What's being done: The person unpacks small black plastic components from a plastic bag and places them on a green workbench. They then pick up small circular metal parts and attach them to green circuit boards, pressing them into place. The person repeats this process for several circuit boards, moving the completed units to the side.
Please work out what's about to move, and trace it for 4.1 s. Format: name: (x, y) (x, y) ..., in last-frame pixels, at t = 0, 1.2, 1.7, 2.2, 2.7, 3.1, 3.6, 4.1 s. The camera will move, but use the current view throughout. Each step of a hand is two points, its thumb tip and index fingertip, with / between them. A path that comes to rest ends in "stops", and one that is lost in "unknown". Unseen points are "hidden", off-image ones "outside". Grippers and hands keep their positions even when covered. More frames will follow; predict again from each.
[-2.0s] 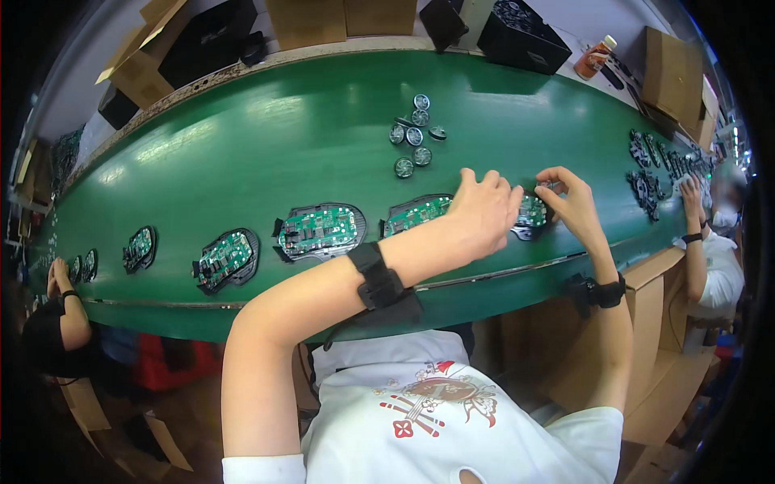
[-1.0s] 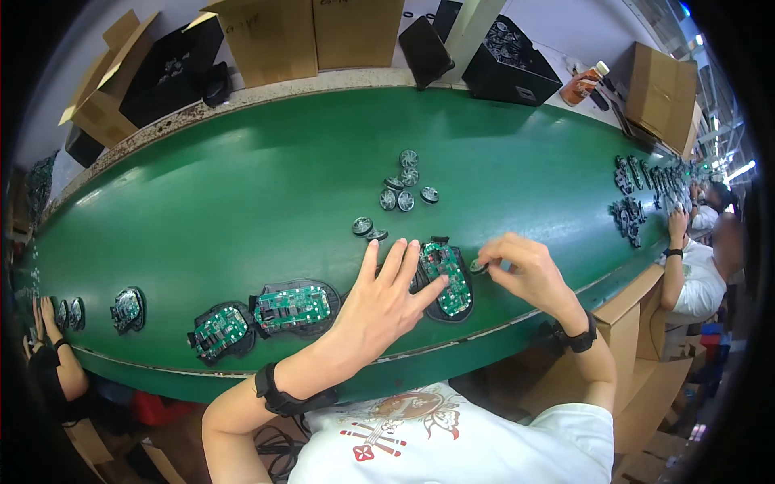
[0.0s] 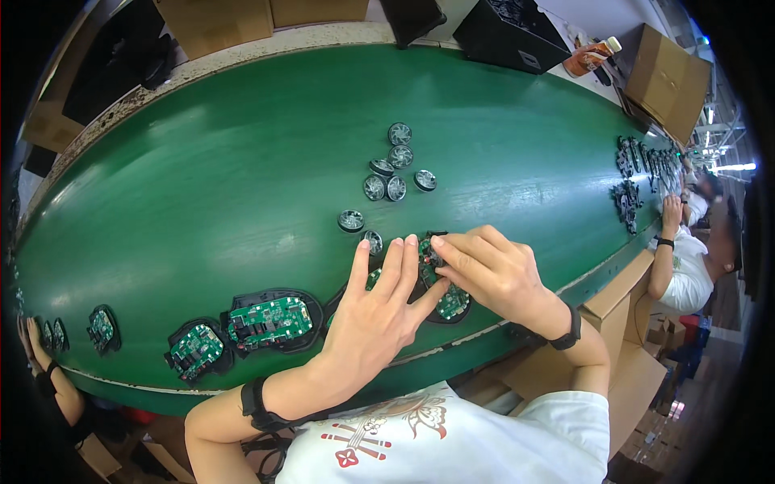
black mouse base with green circuit board: (443, 281) (443, 273) (441, 249) (442, 244) (445, 243) (450, 240) (457, 242) (445, 249)
black mouse base with green circuit board: (363, 288) (370, 281) hidden hidden hidden (413, 264) (413, 264) (394, 275)
black mouse base with green circuit board: (271, 322) (271, 322) (271, 322) (271, 322) (271, 322) (271, 322) (305, 321) (246, 304)
left hand: (407, 310)/(442, 272) (417, 304)/(444, 270) (402, 289)/(441, 259) (405, 297)/(440, 260) (416, 303)/(445, 258) (409, 315)/(446, 256) (333, 326)/(338, 300) (360, 362)/(359, 283)
right hand: (450, 268)/(438, 237) (466, 277)/(449, 247) (472, 279)/(474, 265) (465, 280)/(470, 273) (466, 276)/(477, 274) (476, 280)/(481, 268) (472, 285)/(478, 268) (438, 301)/(469, 244)

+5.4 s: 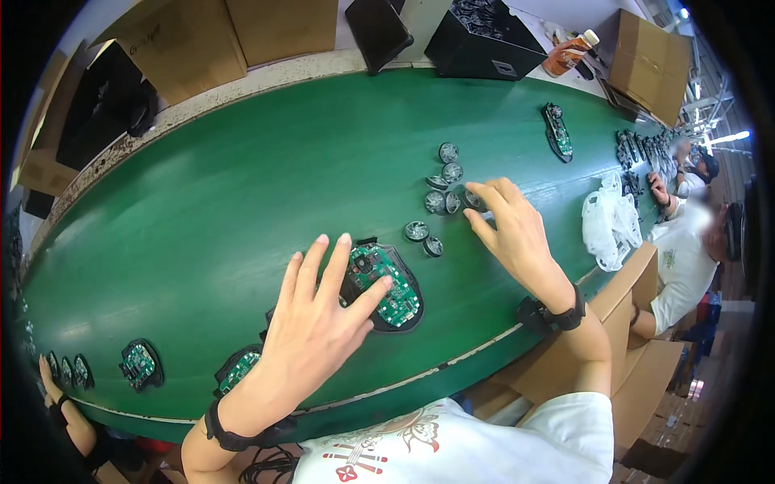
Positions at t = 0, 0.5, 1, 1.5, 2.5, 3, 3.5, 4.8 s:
black mouse base with green circuit board: (381, 284) (394, 291) (392, 287) (401, 287) (409, 280) (371, 299) (381, 300) (379, 305)
black mouse base with green circuit board: (301, 331) (301, 331) (301, 331) (301, 331) (338, 293) (268, 267) stops
round black and silver scroll wheel: (473, 200) (411, 265) (394, 271) (399, 269) (406, 264) (406, 264) (387, 285) (366, 316)
left hand: (356, 321)/(385, 281) (360, 338)/(394, 298) (369, 333)/(400, 294) (377, 333)/(408, 289) (335, 333)/(355, 266) (339, 349)/(369, 311) (358, 352)/(390, 313) (347, 344)/(384, 319)
right hand: (468, 216)/(471, 185) (415, 276)/(409, 247) (401, 285)/(390, 255) (423, 286)/(396, 248) (433, 312)/(427, 264) (407, 308)/(394, 277) (417, 302)/(393, 271) (414, 326)/(415, 325)

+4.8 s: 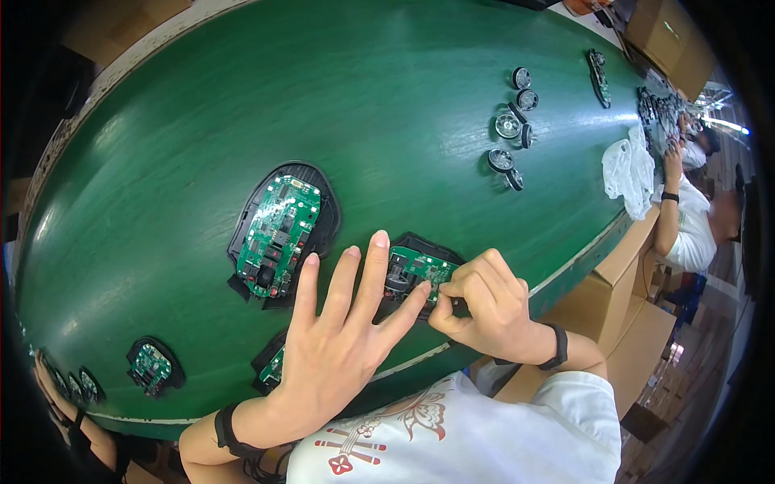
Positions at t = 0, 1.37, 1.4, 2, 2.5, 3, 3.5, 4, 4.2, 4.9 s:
black mouse base with green circuit board: (418, 273) (432, 276) (425, 279) (480, 284) (571, 108) (565, 90) stops
black mouse base with green circuit board: (282, 234) (282, 234) (282, 234) (296, 219) (309, 208) (250, 234) (238, 279) (270, 287) stops
bunch of black and silver scroll wheels: (512, 127) (512, 127) (512, 127) (512, 127) (512, 127) (531, 124) (536, 137) (405, 170) (286, 180) (286, 210)
left hand: (377, 315)/(420, 285) (381, 309)/(426, 275) (385, 311)/(425, 274) (281, 305)/(294, 242) (307, 284)/(296, 203) (217, 293)/(225, 246) (207, 312)/(211, 278) (248, 322)/(244, 282) (258, 339)/(255, 296) (257, 340)/(258, 307)
right hand: (450, 289)/(455, 291) (465, 300)/(456, 289) (466, 300)/(456, 289) (464, 315)/(491, 267) (545, 127)/(566, 115) (528, 98)/(533, 71) (525, 106)/(525, 82) (395, 171)/(380, 130) (284, 193)/(254, 154) (267, 193)/(247, 160)

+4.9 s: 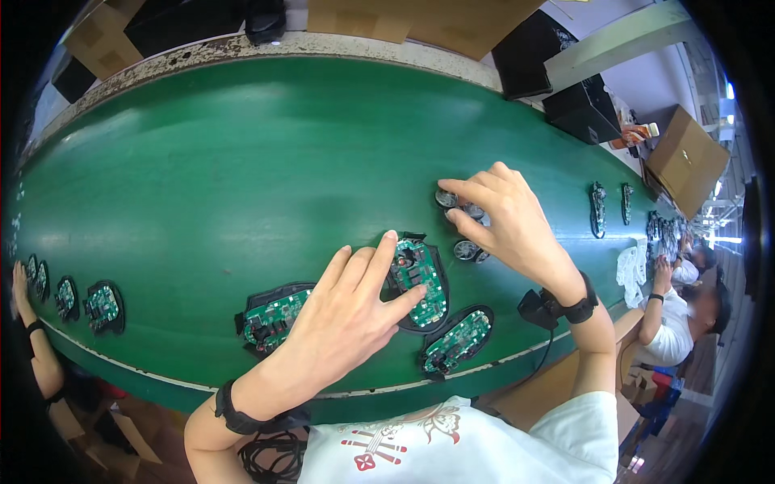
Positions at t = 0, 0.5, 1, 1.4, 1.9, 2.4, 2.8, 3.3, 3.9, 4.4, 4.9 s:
black mouse base with green circuit board: (415, 282) (423, 286) (432, 285) (433, 283) (425, 279) (414, 288) (402, 299) (400, 298) (405, 298) (406, 297) (394, 297)
black mouse base with green circuit board: (280, 317) (280, 317) (280, 317) (280, 317) (280, 317) (280, 317) (280, 317) (280, 317) (280, 317) (280, 317) (321, 312)
round black and silver scroll wheel: (447, 197) (424, 267) (422, 267) (428, 261) (422, 258) (384, 298) stops
left hand: (383, 321)/(420, 287) (388, 316)/(416, 289) (395, 312)/(426, 283) (395, 314)/(427, 284) (387, 310)/(420, 281) (368, 316)/(406, 289) (354, 324)/(402, 304) (357, 325)/(403, 305) (352, 321)/(407, 302) (352, 319)/(408, 306) (328, 321)/(353, 263)
right hand: (455, 215)/(450, 190) (431, 285)/(422, 249) (442, 283)/(420, 244) (452, 279)/(435, 243) (450, 293)/(434, 260) (463, 299)/(455, 277) (435, 319)/(436, 311) (435, 315)/(440, 315) (441, 320)/(439, 310) (439, 332)/(432, 315) (395, 337)/(401, 266)

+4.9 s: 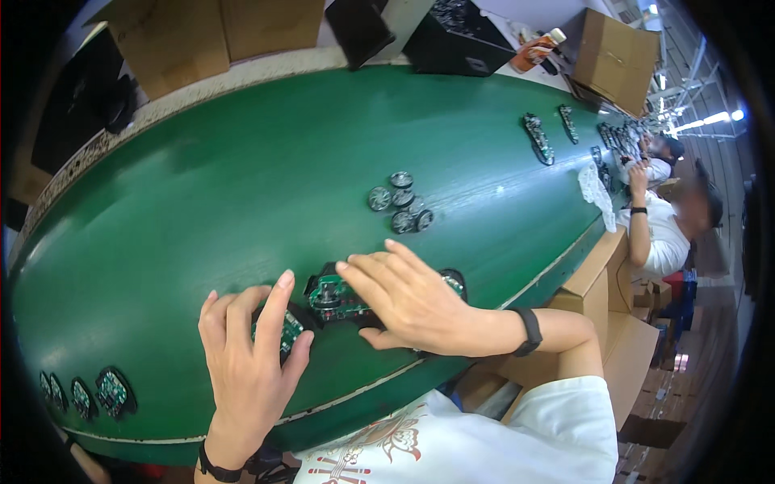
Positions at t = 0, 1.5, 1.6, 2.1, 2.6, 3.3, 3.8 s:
black mouse base with green circuit board: (348, 296) (510, 138) stops
black mouse base with green circuit board: (441, 298) (348, 294) (332, 298) (326, 309) (344, 314) stops
black mouse base with green circuit board: (279, 332) (246, 341) stops
round black and silver scroll wheel: (401, 179) (409, 186) (408, 186) (336, 286) (334, 287) (332, 289) hidden
left hand: (294, 338)/(285, 278) (326, 316)/(358, 304) (314, 319)/(341, 311) (313, 362)/(332, 316) (339, 358)/(354, 319) (330, 342)/(349, 313) (338, 355)/(354, 315)
right hand: (367, 334)/(341, 266) (421, 195)/(403, 181) (418, 196)/(403, 183) (363, 289)/(329, 263) (358, 304)/(308, 273) (367, 304)/(335, 271) (365, 298)/(338, 270)

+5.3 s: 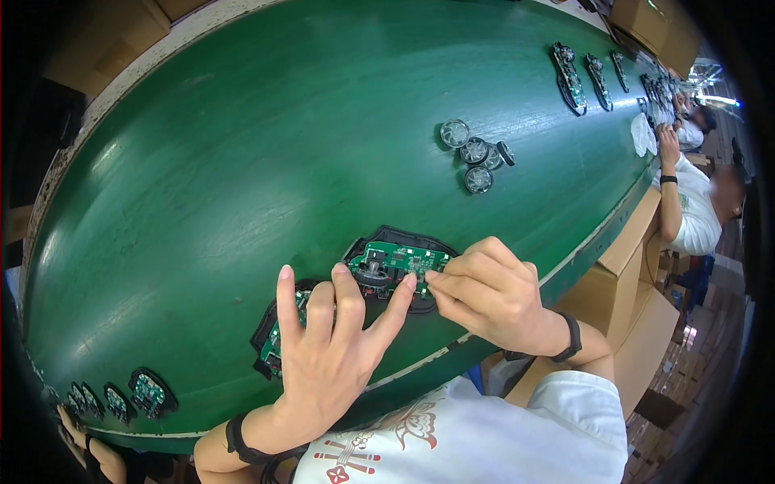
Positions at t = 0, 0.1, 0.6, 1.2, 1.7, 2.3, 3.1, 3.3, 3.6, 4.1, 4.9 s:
black mouse base with green circuit board: (402, 269) (402, 269) (402, 266) (402, 271) (406, 49) (511, 83) stops
black mouse base with green circuit board: (281, 332) (281, 332) (281, 332) (309, 321) (281, 306) (268, 319) (281, 330) (294, 332) (297, 330) (290, 339) (299, 335)
round black and silver scroll wheel: hidden hidden hidden hidden hidden hidden (353, 250) (359, 260) (354, 290) (272, 324) (280, 311)
bunch of black and silver scroll wheels: (476, 155) (476, 155) (476, 155) (476, 155) (476, 155) (490, 158) (311, 276) (298, 264) stops
left hand: (358, 316)/(406, 275) (358, 315)/(406, 274) (360, 314)/(407, 275) (320, 366)/(321, 286) (261, 353)/(265, 303) (231, 342)/(274, 314) (278, 375)/(274, 335) (286, 376)/(291, 341) (287, 372)/(294, 341) (293, 363)/(300, 334) (296, 364)/(307, 331)
right hand: (438, 284)/(435, 277) (436, 283)/(436, 278) (439, 282)/(439, 275) (428, 316)/(415, 279) (411, 92)/(411, 51) (523, 182)/(504, 126) (384, 262)/(327, 219) (380, 270)/(361, 229) (354, 304)/(347, 272) (276, 328)/(262, 309) (310, 321)/(268, 292)

